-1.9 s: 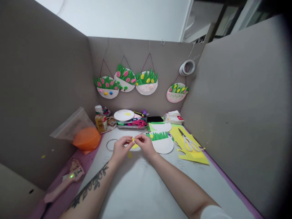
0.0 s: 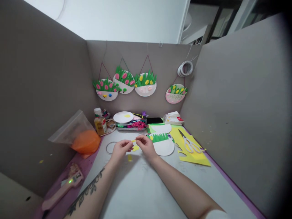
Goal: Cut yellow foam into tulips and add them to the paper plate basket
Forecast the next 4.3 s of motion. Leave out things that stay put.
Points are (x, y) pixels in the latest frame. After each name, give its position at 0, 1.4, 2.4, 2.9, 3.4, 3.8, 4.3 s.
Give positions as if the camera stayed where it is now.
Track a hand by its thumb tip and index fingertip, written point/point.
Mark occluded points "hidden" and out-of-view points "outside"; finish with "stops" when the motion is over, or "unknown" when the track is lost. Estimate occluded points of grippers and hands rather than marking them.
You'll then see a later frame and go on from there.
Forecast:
right hand: (137, 141)/(137, 139) (136, 142)/(136, 143) (136, 143)/(136, 145) (135, 141)/(135, 142) (137, 140)/(137, 143) stops

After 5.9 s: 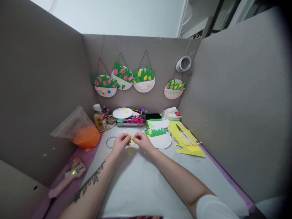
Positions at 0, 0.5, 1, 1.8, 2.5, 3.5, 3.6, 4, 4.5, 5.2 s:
white-handled scissors: (185, 136) (185, 136) (187, 132) (137, 151) (137, 150) (141, 149) (142, 148) (143, 148) (144, 149) (148, 145)
right hand: (133, 139)/(135, 140) (171, 130)/(173, 131) (185, 134)/(188, 136) (146, 162)/(146, 158) (148, 163)/(146, 158) (153, 161)/(150, 156) (153, 161)/(150, 156) (154, 159)/(151, 156) (155, 160)/(152, 156) (155, 156)/(154, 152)

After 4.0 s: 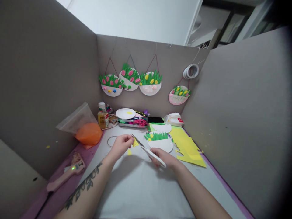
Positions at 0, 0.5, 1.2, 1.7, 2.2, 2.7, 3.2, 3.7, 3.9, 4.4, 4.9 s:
white-handled scissors: (147, 150) (148, 151) (151, 147) (177, 131) (184, 140) (186, 142) stops
yellow foam petal: (134, 139) (134, 140) (134, 141) (133, 137) (136, 140) (135, 134) (137, 141) (132, 145) stops
yellow foam petal: (129, 153) (129, 153) (129, 153) (129, 153) (129, 153) (129, 153) (131, 152) (129, 146) (131, 147) stops
left hand: (134, 139)/(133, 143) (133, 140)/(133, 144) (134, 139)/(133, 142) (134, 139)/(133, 138) (136, 137)/(134, 139) (133, 137)/(132, 138) (131, 154)/(131, 151) (128, 146)/(130, 138) (130, 146)/(129, 135) (132, 146)/(132, 142) (132, 146)/(131, 142)
right hand: (155, 163)/(152, 159) (156, 164)/(153, 159) (156, 160)/(155, 156) (175, 138)/(176, 139) (183, 142)/(185, 142) (137, 135)/(137, 138) (138, 141)/(139, 143) (135, 146)/(134, 147) (135, 146)/(135, 147) (136, 145)/(136, 147) (136, 144)/(136, 144)

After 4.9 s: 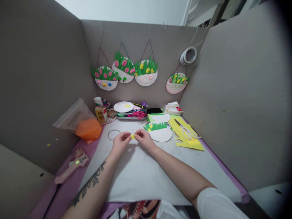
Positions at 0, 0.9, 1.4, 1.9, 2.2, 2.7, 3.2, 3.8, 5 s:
yellow foam petal: (133, 136) (139, 129) (140, 128) (139, 129) (138, 130) (139, 130) (138, 131) (136, 133) (139, 130)
yellow foam petal: (132, 137) (131, 143) stops
yellow foam petal: hidden (135, 136) (137, 135) (135, 134) (133, 131) (130, 129) (132, 131) (134, 134) (138, 133)
left hand: (131, 137)/(131, 134) (128, 140)/(128, 137) (135, 136)/(135, 134) (135, 136)/(134, 133) (133, 133)/(131, 134) (130, 131)/(130, 133) (133, 133)/(131, 136) (137, 136)/(133, 138) (137, 135)/(137, 136)
right hand: (136, 135)/(136, 135) (142, 130)/(142, 131) (143, 129)/(143, 131) (142, 130)/(143, 131) (142, 130)/(142, 132) (142, 130)/(142, 132) (141, 131)/(142, 133) (138, 133)/(139, 134) (141, 130)/(142, 132)

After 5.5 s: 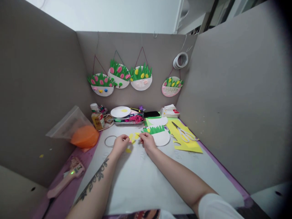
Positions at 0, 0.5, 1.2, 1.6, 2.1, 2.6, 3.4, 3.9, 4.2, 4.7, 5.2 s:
yellow foam petal: (137, 134) (138, 134) (138, 133) (139, 133) (137, 133) (134, 138) stops
yellow foam petal: (131, 136) (130, 139) (133, 142) stops
yellow foam petal: hidden hidden (132, 140) (132, 139) (128, 131) (132, 138) stops
left hand: (128, 139)/(129, 140) (128, 140)/(130, 140) (130, 139)/(130, 137) (132, 138)/(133, 138) (128, 132)/(127, 131) (132, 139)/(131, 139) stops
right hand: (140, 135)/(140, 136) (140, 134)/(141, 136) (140, 135)/(140, 136) (141, 133)/(141, 135) (140, 134)/(140, 135) (136, 137)/(137, 138) (135, 138)/(137, 137) (135, 138)/(136, 139) stops

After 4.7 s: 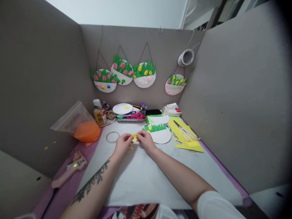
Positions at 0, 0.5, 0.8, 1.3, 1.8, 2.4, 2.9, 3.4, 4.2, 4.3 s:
white-handled scissors: (183, 130) (183, 130) (183, 130) (183, 130) (183, 130) (183, 130) (183, 130) (182, 129) (152, 129) (145, 137)
yellow foam petal: (135, 135) (135, 135) (135, 135) (134, 135) (131, 135) (131, 135) (131, 135) (130, 135) (127, 134) (126, 134)
yellow foam petal: (134, 135) (134, 135) (134, 135) (133, 135) (130, 135) (130, 135) (131, 135) (130, 135) (127, 134) (126, 134)
left hand: (134, 137)/(133, 137) (134, 136)/(133, 137) (134, 136)/(133, 137) (133, 135)/(133, 137) (134, 135)/(133, 137) (133, 136)/(133, 140) (132, 135)/(132, 139) (132, 135)/(132, 137) (129, 134)/(128, 136) (127, 133)/(127, 135)
right hand: (137, 135)/(137, 136) (137, 134)/(136, 135) (137, 134)/(137, 136) (135, 138)/(136, 140) (134, 136)/(135, 139) (133, 138)/(134, 140) (132, 138)/(133, 141) (184, 131)/(185, 131) (153, 138)/(153, 138) (146, 146)/(146, 145)

